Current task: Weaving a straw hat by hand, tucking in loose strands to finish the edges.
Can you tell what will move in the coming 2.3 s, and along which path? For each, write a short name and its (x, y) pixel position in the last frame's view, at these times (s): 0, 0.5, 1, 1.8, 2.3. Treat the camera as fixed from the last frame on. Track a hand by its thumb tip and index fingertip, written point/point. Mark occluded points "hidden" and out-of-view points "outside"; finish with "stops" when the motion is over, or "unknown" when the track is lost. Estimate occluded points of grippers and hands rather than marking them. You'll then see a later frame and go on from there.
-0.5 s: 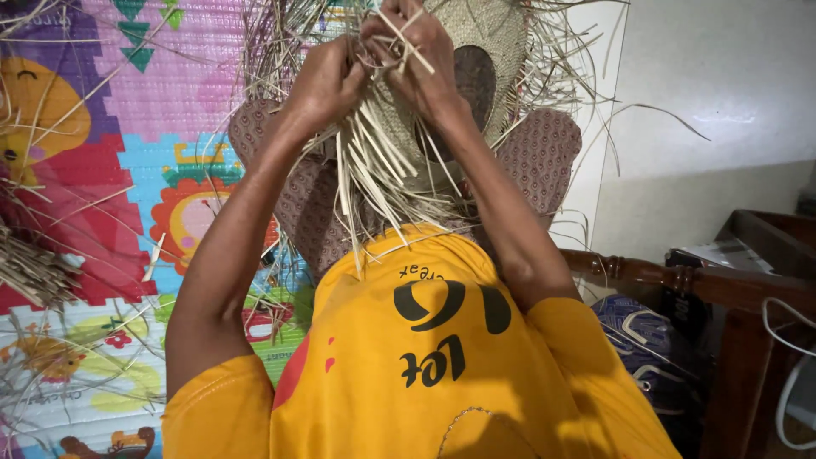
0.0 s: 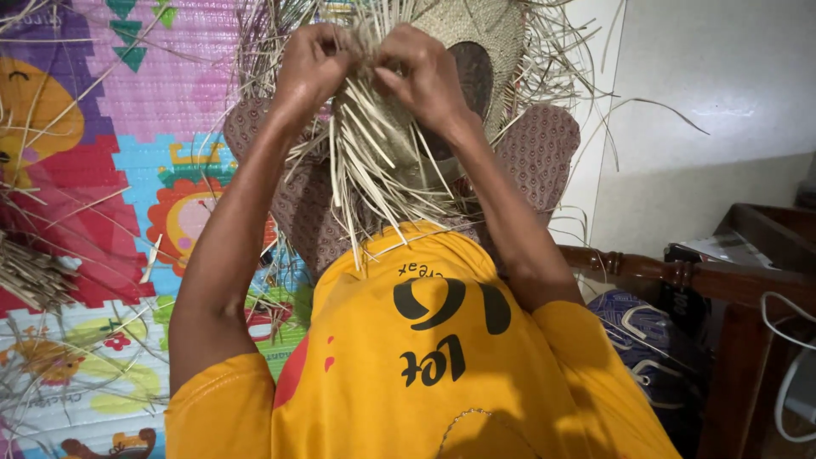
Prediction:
left hand: (356, 53)/(352, 54) (365, 62)/(367, 64) (367, 59)/(361, 54) (379, 57)/(344, 76) (374, 57)/(363, 68)
right hand: (376, 61)/(375, 66) (375, 9)/(382, 1) (374, 39)/(374, 36) (386, 94)/(391, 89) (384, 72)/(391, 65)

